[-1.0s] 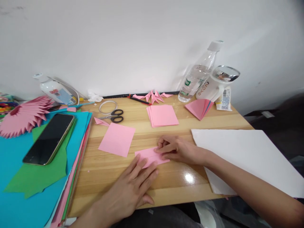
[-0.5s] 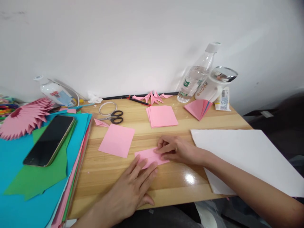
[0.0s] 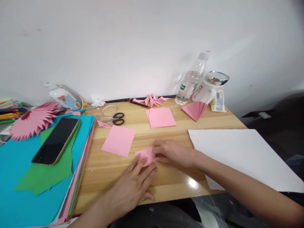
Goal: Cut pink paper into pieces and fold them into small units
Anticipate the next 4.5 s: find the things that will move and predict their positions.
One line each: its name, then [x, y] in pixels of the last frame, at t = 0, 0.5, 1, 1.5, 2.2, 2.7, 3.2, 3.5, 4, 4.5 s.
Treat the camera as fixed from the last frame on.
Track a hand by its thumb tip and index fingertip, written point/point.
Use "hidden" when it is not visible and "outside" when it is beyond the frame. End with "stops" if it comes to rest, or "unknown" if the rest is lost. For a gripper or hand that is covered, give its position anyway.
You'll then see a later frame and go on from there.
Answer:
pink paper folded into a strip: [150, 156] [150, 155] [151, 155] [150, 156] [147, 156] [154, 165] [154, 162] [153, 164] [171, 141] [173, 120]
pink paper square: [118, 141] [118, 141] [118, 141] [118, 141] [118, 141] [118, 141] [118, 141] [118, 141] [118, 140] [124, 144]
left hand: [156, 199]/[157, 172] [156, 197]/[158, 172] [155, 196]/[159, 172] [145, 198]/[149, 174] [144, 154]/[147, 147] [145, 174]/[156, 165] [145, 188]/[155, 171] [143, 188]/[150, 172] [116, 156]/[127, 146] [114, 164]/[132, 156]
right hand: [157, 158]/[159, 162] [161, 159]/[163, 163] [170, 156]/[171, 159] [160, 162]/[153, 158] [161, 163]/[155, 163] [164, 164]/[158, 163] [154, 208]/[152, 169] [161, 189]/[157, 170] [175, 147]/[173, 143] [189, 122]/[185, 122]

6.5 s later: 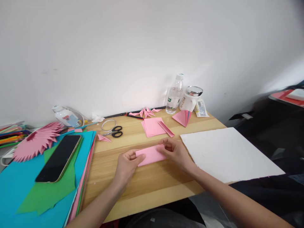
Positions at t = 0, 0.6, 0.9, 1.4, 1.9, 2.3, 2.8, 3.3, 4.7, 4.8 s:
pink paper square: [151, 155] [151, 162] stops
left hand: [149, 155]/[147, 151] [149, 177]/[156, 169] [150, 178]/[156, 169] [146, 177]/[156, 168] [144, 180]/[153, 171] [144, 182]/[153, 171] [146, 181]/[153, 170] [146, 183]/[154, 170] [153, 186]/[153, 170] [155, 192]/[153, 170]
right hand: [158, 148]/[159, 146] [156, 156]/[155, 158] [159, 156]/[155, 157] [160, 155]/[155, 158] [160, 155]/[155, 157] [161, 155]/[155, 157] [162, 154]/[158, 155] [164, 153]/[162, 155] [160, 181]/[149, 172] [161, 181]/[150, 171]

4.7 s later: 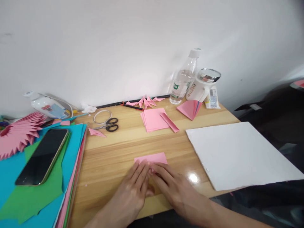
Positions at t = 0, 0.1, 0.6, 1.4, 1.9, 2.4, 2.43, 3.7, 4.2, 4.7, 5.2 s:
pink paper square: [151, 161] [151, 161] [151, 164] [152, 165] [154, 165] [151, 163] [151, 163] [149, 151] stops
left hand: [153, 191]/[153, 171] [155, 197]/[153, 171] [151, 198]/[151, 172] [142, 180]/[148, 166] [145, 174]/[153, 159] [147, 176]/[152, 173] [148, 176]/[152, 174] [154, 183]/[154, 165] [154, 186]/[155, 168] [154, 189]/[155, 169] [157, 191]/[155, 170]
right hand: [162, 186]/[149, 175] [162, 186]/[150, 174] [172, 182]/[164, 178] [171, 176]/[168, 181] [167, 169]/[157, 158] [160, 176]/[160, 174] [159, 177]/[160, 175] [156, 159]/[154, 161] [161, 160]/[157, 163] [161, 160]/[155, 160] [160, 158]/[152, 156]

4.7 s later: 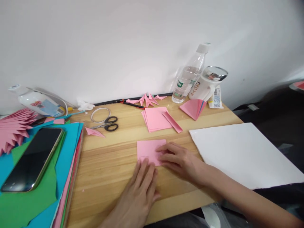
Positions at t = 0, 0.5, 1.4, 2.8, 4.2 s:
left hand: [157, 193]/[158, 172] [160, 195]/[158, 173] [159, 196]/[161, 175] [163, 208]/[165, 175] [164, 209]/[165, 174]
right hand: [164, 163]/[159, 162] [164, 160]/[155, 158] [164, 160]/[150, 155] [165, 151]/[152, 152] [165, 153]/[152, 152]

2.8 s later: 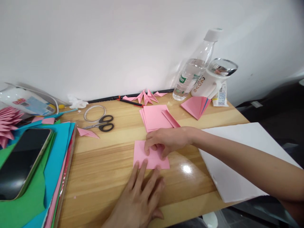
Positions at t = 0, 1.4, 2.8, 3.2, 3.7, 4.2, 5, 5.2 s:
pink paper square: [151, 155] [151, 155] [151, 156] [150, 157] [150, 156] [151, 167] [153, 178] [151, 177]
left hand: [161, 215]/[164, 180] [161, 216]/[163, 179] [163, 197]/[157, 169] [142, 185]/[138, 168] [154, 190]/[150, 169] [147, 195]/[146, 177] [136, 174]/[150, 169] [137, 179]/[145, 169]
right hand: [164, 155]/[150, 156] [164, 156]/[150, 156] [168, 168]/[168, 170] [168, 170]/[166, 170] [167, 169]/[166, 168] [182, 164]/[175, 162] [158, 185]/[160, 183] [158, 175]/[159, 175]

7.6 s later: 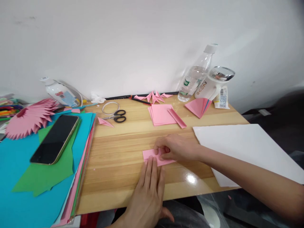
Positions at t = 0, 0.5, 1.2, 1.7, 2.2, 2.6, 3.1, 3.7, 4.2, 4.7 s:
left hand: [176, 219]/[161, 168] [174, 217]/[160, 168] [168, 218]/[159, 166] [168, 211]/[160, 164] [166, 208]/[162, 164] [165, 207]/[161, 164] [164, 203]/[161, 164] [165, 209]/[160, 164] [162, 220]/[162, 169] outside/[163, 177]
right hand: [163, 156]/[159, 156] [163, 157]/[160, 157] [170, 155]/[167, 155] [171, 154]/[167, 155] [174, 152]/[168, 155] [171, 185]/[160, 168] [181, 184]/[166, 164] [183, 166]/[178, 159] [172, 159]/[171, 162] [166, 160]/[160, 145]

